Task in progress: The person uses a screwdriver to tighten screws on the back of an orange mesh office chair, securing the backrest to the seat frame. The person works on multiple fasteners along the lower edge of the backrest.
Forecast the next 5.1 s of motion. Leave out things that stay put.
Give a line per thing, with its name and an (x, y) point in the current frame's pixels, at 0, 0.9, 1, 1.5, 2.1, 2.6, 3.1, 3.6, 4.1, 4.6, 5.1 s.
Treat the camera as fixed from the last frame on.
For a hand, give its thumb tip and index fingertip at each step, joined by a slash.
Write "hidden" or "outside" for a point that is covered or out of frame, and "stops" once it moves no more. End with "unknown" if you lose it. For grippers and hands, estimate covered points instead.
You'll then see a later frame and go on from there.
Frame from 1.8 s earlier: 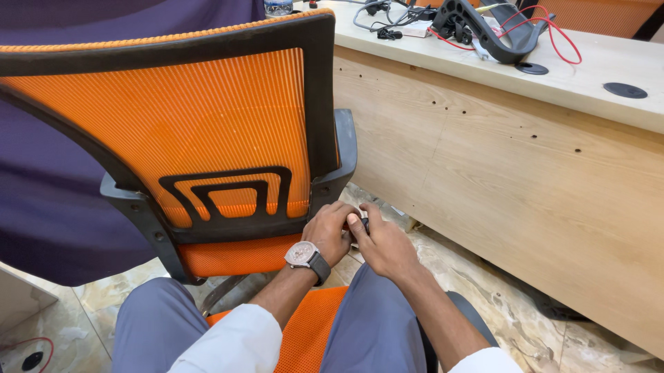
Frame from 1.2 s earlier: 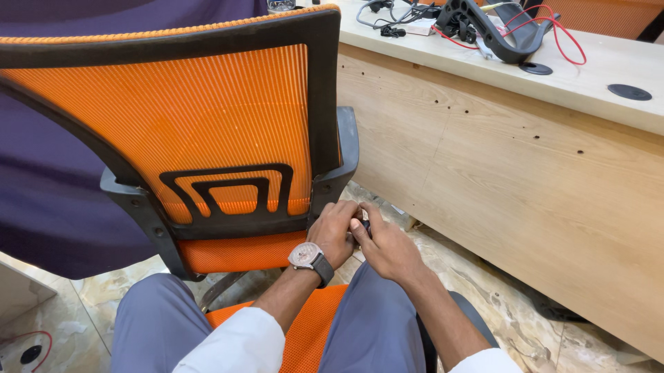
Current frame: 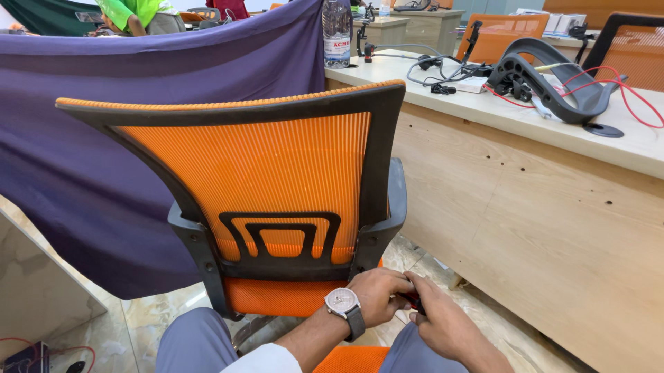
black and red screwdriver: (410, 299) (406, 302) (406, 299) (406, 289) (400, 289) (396, 287) (395, 285) (391, 283) (393, 288) (393, 295) (392, 296)
left hand: (405, 306)/(412, 298) (396, 303)/(409, 288) (396, 303)/(409, 287) (398, 298)/(407, 282) (396, 298)/(403, 278) (396, 295)/(403, 280) (392, 293)/(399, 278) (386, 285)/(386, 272) (390, 295)/(396, 280) (385, 301)/(390, 285) (392, 308)/(399, 292)
right hand: (413, 316)/(407, 271) (397, 313)/(403, 261) (400, 309)/(410, 273) (401, 294)/(412, 264) (400, 298)/(400, 265) (399, 288)/(403, 268) (398, 285)/(406, 273) (385, 294)/(406, 272) (401, 301)/(398, 277) (383, 307)/(401, 278) (389, 314)/(402, 268)

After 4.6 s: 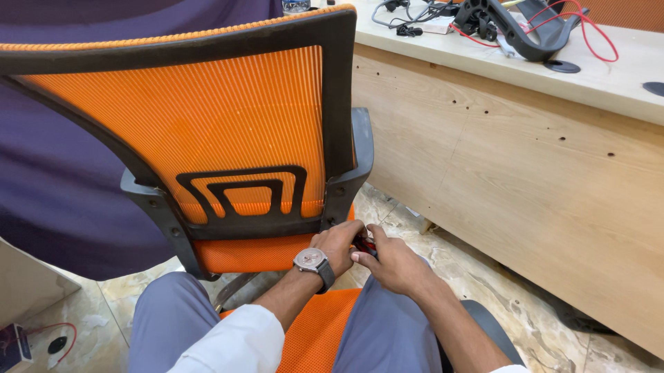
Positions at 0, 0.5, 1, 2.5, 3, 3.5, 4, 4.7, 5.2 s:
black and red screwdriver: (364, 243) (363, 245) (369, 237) (358, 230) (354, 230) (356, 228) (365, 224) (363, 229) (353, 230)
left hand: (357, 250)/(361, 235) (364, 256)/(371, 240) (361, 245)/(372, 230) (351, 217)/(352, 238) (350, 215)/(357, 226) (349, 233)/(348, 225) (364, 229)/(357, 216) (364, 234)/(369, 224) (351, 233)/(352, 222)
right hand: (355, 256)/(372, 227) (361, 262)/(372, 218) (367, 247)/(376, 211) (352, 232)/(364, 220) (364, 246)/(359, 218) (358, 236)/(378, 220) (361, 220)/(373, 229) (361, 228)/(370, 215) (348, 243)/(361, 221)

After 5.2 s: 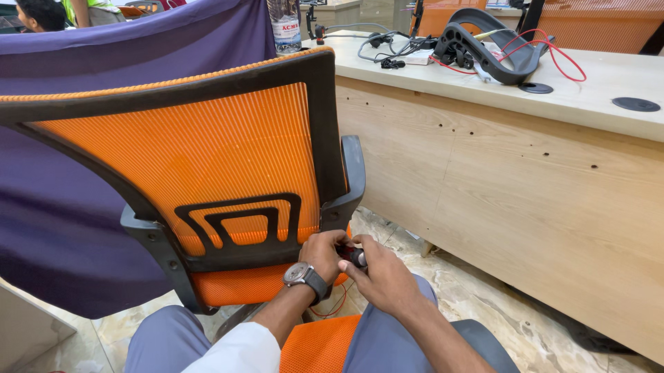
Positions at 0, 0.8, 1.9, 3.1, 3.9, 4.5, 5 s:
black and red screwdriver: (348, 252) (342, 245) (345, 225) (342, 228) (341, 231) (350, 237) (356, 225)
left hand: (347, 256)/(347, 245) (342, 252)/(339, 234) (341, 239)/(342, 229) (339, 241)/(342, 222) (340, 239)/(339, 225) (345, 247)/(349, 232) (348, 239)/(350, 227)
right hand: (342, 265)/(355, 243) (336, 253)/(343, 239) (339, 231)/(343, 206) (337, 234)/(341, 209) (338, 239)/(338, 213) (349, 238)/(358, 220) (346, 222)/(359, 203)

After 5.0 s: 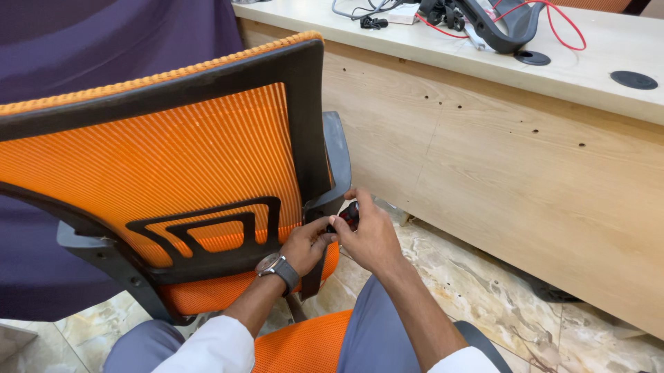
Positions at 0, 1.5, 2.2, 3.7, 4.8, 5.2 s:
black and red screwdriver: (343, 220) (307, 212) (255, 224) (310, 185) (332, 197) (339, 193)
orange mesh office chair: (187, 194) (186, 191) (198, 184) (191, 178) stops
left hand: (334, 234)/(336, 219) (292, 232)/(289, 212) (228, 259)/(171, 242) (259, 241)/(207, 229) (250, 257)/(207, 228) (257, 261)/(207, 230)
right hand: (333, 220)/(348, 197) (303, 215)/(309, 195) (237, 232)/(232, 214) (289, 197)/(319, 161) (312, 172)/(321, 177) (319, 170)/(330, 155)

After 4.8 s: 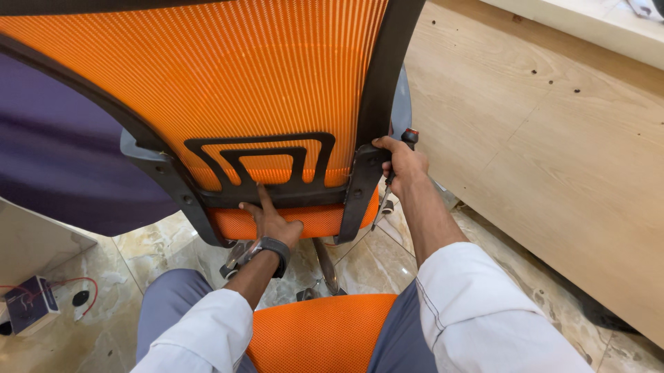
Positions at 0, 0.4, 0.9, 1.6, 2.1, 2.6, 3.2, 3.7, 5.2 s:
black and red screwdriver: (394, 173) (403, 170) (386, 131) (404, 160) (417, 169) (411, 163) (396, 155) (397, 168) (388, 205)
orange mesh office chair: (255, 123) (254, 123) (253, 125) (270, 121) (282, 127) (285, 123) (280, 111) (284, 122) (285, 102)
left hand: (294, 222)/(256, 185) (301, 227)/(256, 187) (293, 227)/(254, 186) (287, 233)/(261, 178) (339, 234)/(285, 200) (344, 234)/(302, 187) (294, 204)/(268, 178) (308, 211)/(266, 188) (377, 224)/(376, 214)
right hand: (377, 141)/(387, 149) (386, 140)/(401, 125) (378, 145)/(381, 129) (391, 172)/(398, 157) (399, 177)/(408, 163) (392, 169)/(418, 151) (372, 163)/(431, 133) (371, 177)/(424, 149) (365, 197)/(385, 208)

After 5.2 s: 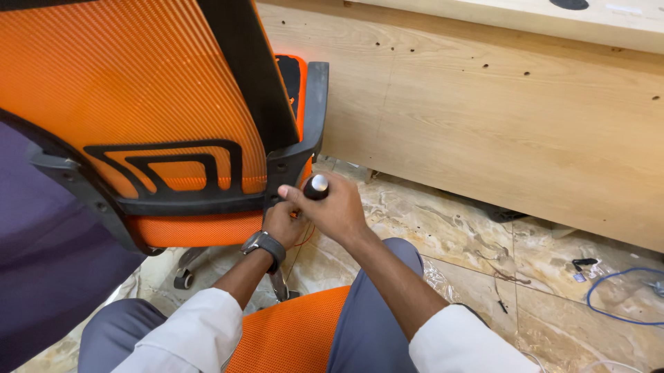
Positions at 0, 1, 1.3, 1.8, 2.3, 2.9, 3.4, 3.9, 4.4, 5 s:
black and red screwdriver: (309, 193) (297, 217) (301, 213) (284, 202) (267, 178) (269, 166) (267, 179) (269, 173) (294, 174) (287, 182)
left hand: (308, 214)/(304, 206) (279, 194)/(282, 198) (286, 197)/(287, 212) (278, 206)/(279, 186) (274, 191)/(269, 187) (273, 186)/(272, 168) (274, 191)/(276, 176) (281, 188)/(279, 183) (292, 191)/(289, 173) (288, 192)/(285, 172)
right hand: (282, 193)/(305, 197) (291, 234)/(299, 202) (302, 231)/(307, 213) (278, 207)/(295, 183) (251, 183)/(253, 153) (257, 178)/(259, 137) (264, 188)/(251, 154) (266, 183)/(253, 153) (299, 183)/(296, 144) (275, 190)/(280, 167)

